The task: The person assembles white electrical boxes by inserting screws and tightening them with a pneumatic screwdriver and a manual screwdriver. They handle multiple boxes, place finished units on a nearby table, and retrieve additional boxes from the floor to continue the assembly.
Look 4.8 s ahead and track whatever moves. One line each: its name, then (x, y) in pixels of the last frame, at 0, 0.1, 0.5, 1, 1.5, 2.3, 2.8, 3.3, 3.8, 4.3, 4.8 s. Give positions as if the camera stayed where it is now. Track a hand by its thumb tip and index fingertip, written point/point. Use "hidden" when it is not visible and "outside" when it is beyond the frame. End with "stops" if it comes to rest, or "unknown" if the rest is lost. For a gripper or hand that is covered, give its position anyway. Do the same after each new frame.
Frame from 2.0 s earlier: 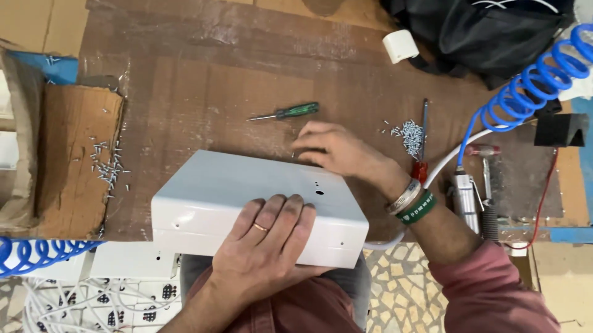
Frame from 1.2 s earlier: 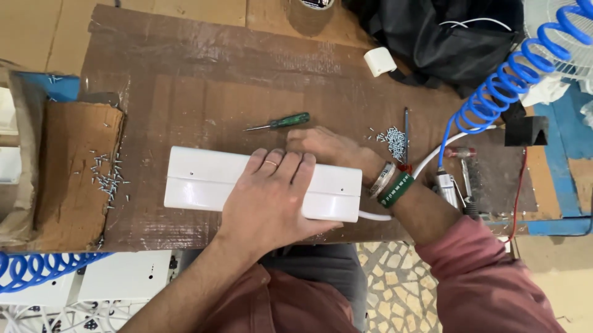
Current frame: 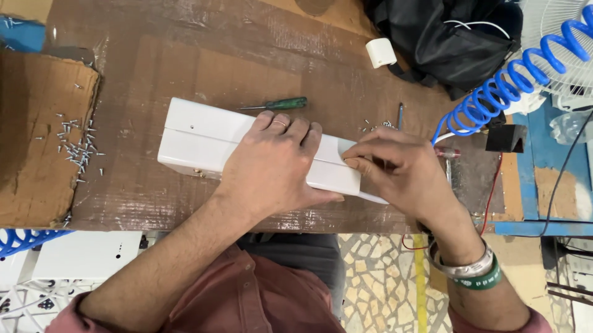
white electrical box with cable: (259, 151) (259, 151) (262, 149) (265, 146) (262, 148) (251, 160) (259, 149) (258, 148) (253, 146) (253, 145) (258, 142)
silver pneumatic screwdriver: hidden hidden hidden hidden hidden (428, 179) (484, 182) (439, 75) (425, 68) (420, 67) (436, 70)
left hand: (334, 202)/(306, 127) (333, 201)/(306, 127) (334, 198)/(309, 124) (338, 198)/(312, 124) (341, 200)/(315, 130) (342, 204)/(310, 134) (348, 203)/(319, 130) (345, 204)/(321, 131) (342, 199)/(316, 129) (342, 197)/(315, 128) (345, 194)/(318, 127)
right hand: (350, 166)/(347, 156) (351, 165)/(349, 156) (353, 168)/(354, 148) (352, 163)/(349, 128) (351, 159)/(365, 135) (394, 170)/(429, 153) (483, 179)/(456, 170) (402, 73)/(402, 57) (384, 70)/(382, 54) (378, 68)/(380, 53) (397, 92)/(385, 60)

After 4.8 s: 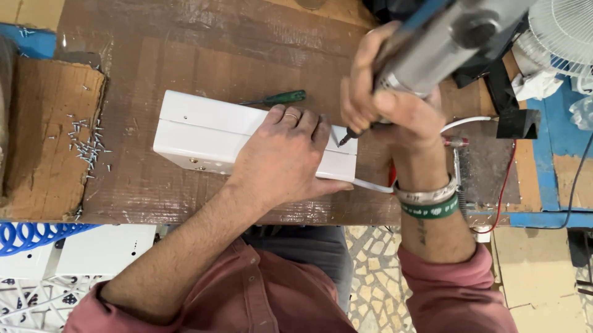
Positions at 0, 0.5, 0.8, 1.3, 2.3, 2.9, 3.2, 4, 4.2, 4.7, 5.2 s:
silver pneumatic screwdriver: (426, 57) (405, 58) (411, 63) (406, 62) (441, 76) (433, 70) (435, 75) (446, 85) (460, 85) (459, 94) (531, 108)
left hand: (343, 188)/(315, 121) (343, 188)/(313, 118) (340, 187)/(310, 119) (339, 186)/(310, 115) (341, 188)/(313, 117) (341, 188)/(316, 117) (341, 188)/(315, 118) (345, 188)/(318, 113) (344, 188)/(319, 114) (343, 187)/(315, 114) (344, 183)/(332, 114)
right hand: (383, 82)/(371, 50) (344, 117)/(330, 81) (343, 120)/(345, 82) (336, 121)/(342, 80) (361, 109)/(380, 78) (356, 107)/(368, 72) (351, 113)/(368, 78) (352, 118)/(366, 79) (365, 117)/(370, 72) (358, 117)/(374, 82) (399, 99)/(424, 48)

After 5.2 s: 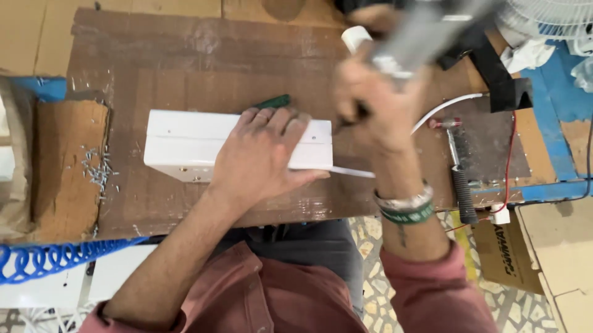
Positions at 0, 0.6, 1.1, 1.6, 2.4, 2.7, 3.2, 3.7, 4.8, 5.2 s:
white electrical box with cable: (238, 146) hidden hidden (203, 143) (205, 151) (218, 161) (218, 159) (214, 157) (199, 158) (199, 158)
silver pneumatic screwdriver: (412, 51) (410, 171) (425, 143) stops
red-handled screwdriver: hidden (384, 163) (384, 163) (384, 163) (384, 163) (406, 130) (413, 128) (422, 145) (449, 145) (492, 154)
small hammer with black grip: (458, 166) (458, 166) (449, 184) (468, 189) (460, 153) stops
right hand: (331, 81)/(343, 33) (399, 190)/(424, 178) (436, 206)/(451, 199) (469, 206)/(476, 211) (365, 190)/(381, 172) (417, 161)/(425, 154) (447, 156)/(443, 155) (457, 179)/(447, 181) (477, 185)/(466, 181) (552, 185)/(537, 183)

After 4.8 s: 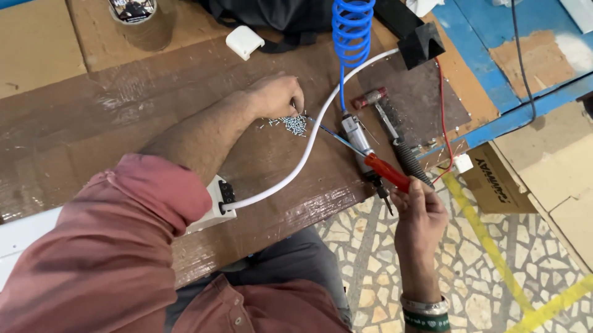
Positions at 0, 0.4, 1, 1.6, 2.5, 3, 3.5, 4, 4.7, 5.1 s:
red-handled screwdriver: (366, 158) (396, 174) outside outside outside outside outside outside outside outside
left hand: (292, 113)/(300, 111) (279, 89)/(283, 87) (94, 224)/(123, 212) (93, 230)/(114, 217) (82, 228)/(101, 211) (81, 228)/(101, 221) (98, 232)/(112, 219) (87, 230)/(104, 218) (91, 231)/(105, 218) (82, 230)/(100, 218)
right hand: (419, 185)/(410, 181) (481, 184)/(468, 182) outside/(89, 74) outside/(74, 66) (11, 70)/(76, 114) outside/(105, 60) outside/(58, 97) outside/(95, 115) (30, 234)/(97, 202) outside/(87, 254)

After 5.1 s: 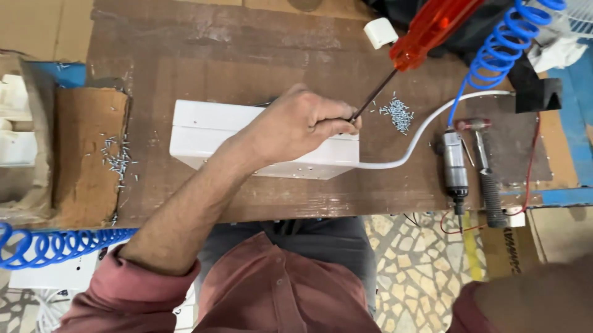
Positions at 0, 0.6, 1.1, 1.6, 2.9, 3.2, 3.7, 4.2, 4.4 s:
silver pneumatic screwdriver: (454, 166) (454, 166) (454, 166) (454, 166) (454, 166) (454, 166) (454, 166) (424, 151) (461, 160)
red-handled screwdriver: (403, 61) (447, 59) (416, 53) (399, 40) (476, 3) outside (461, 196) (430, 181) (430, 181)
left hand: (355, 128)/(361, 124) (359, 130)/(361, 125) (351, 129)/(356, 125) (349, 129)/(352, 127) (364, 124)/(373, 114) (389, 194)/(400, 181) (418, 193)/(418, 179) (386, 250)/(389, 234) (386, 258)/(388, 241)
right hand: (555, 195)/(531, 138) outside/(522, 21) outside/(497, 27) outside/(473, 41) (497, 8)/(469, 21) (524, 179)/(495, 180) (410, 199)/(395, 188) (410, 166)/(446, 152) (440, 168)/(456, 162)

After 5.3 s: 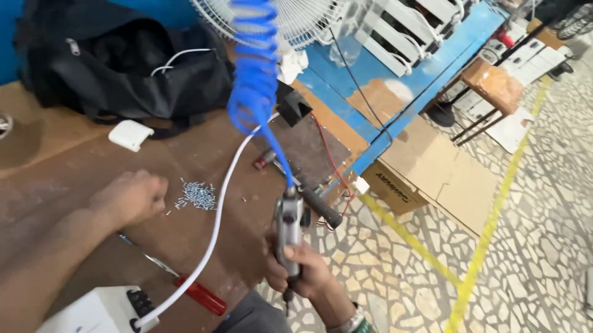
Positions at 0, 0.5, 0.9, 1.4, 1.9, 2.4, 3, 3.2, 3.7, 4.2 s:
white electrical box with cable: (93, 314) (93, 314) (93, 314) (93, 314) (93, 314) (93, 314) (86, 318) (90, 312) (97, 298) (100, 298)
silver pneumatic screwdriver: (290, 236) (49, 276) outside outside outside outside outside outside outside outside
left hand: (156, 199)/(153, 194) outside outside outside outside outside outside outside outside outside
right hand: (286, 252)/(264, 250) (184, 174)/(140, 198) outside outside outside outside outside outside outside outside

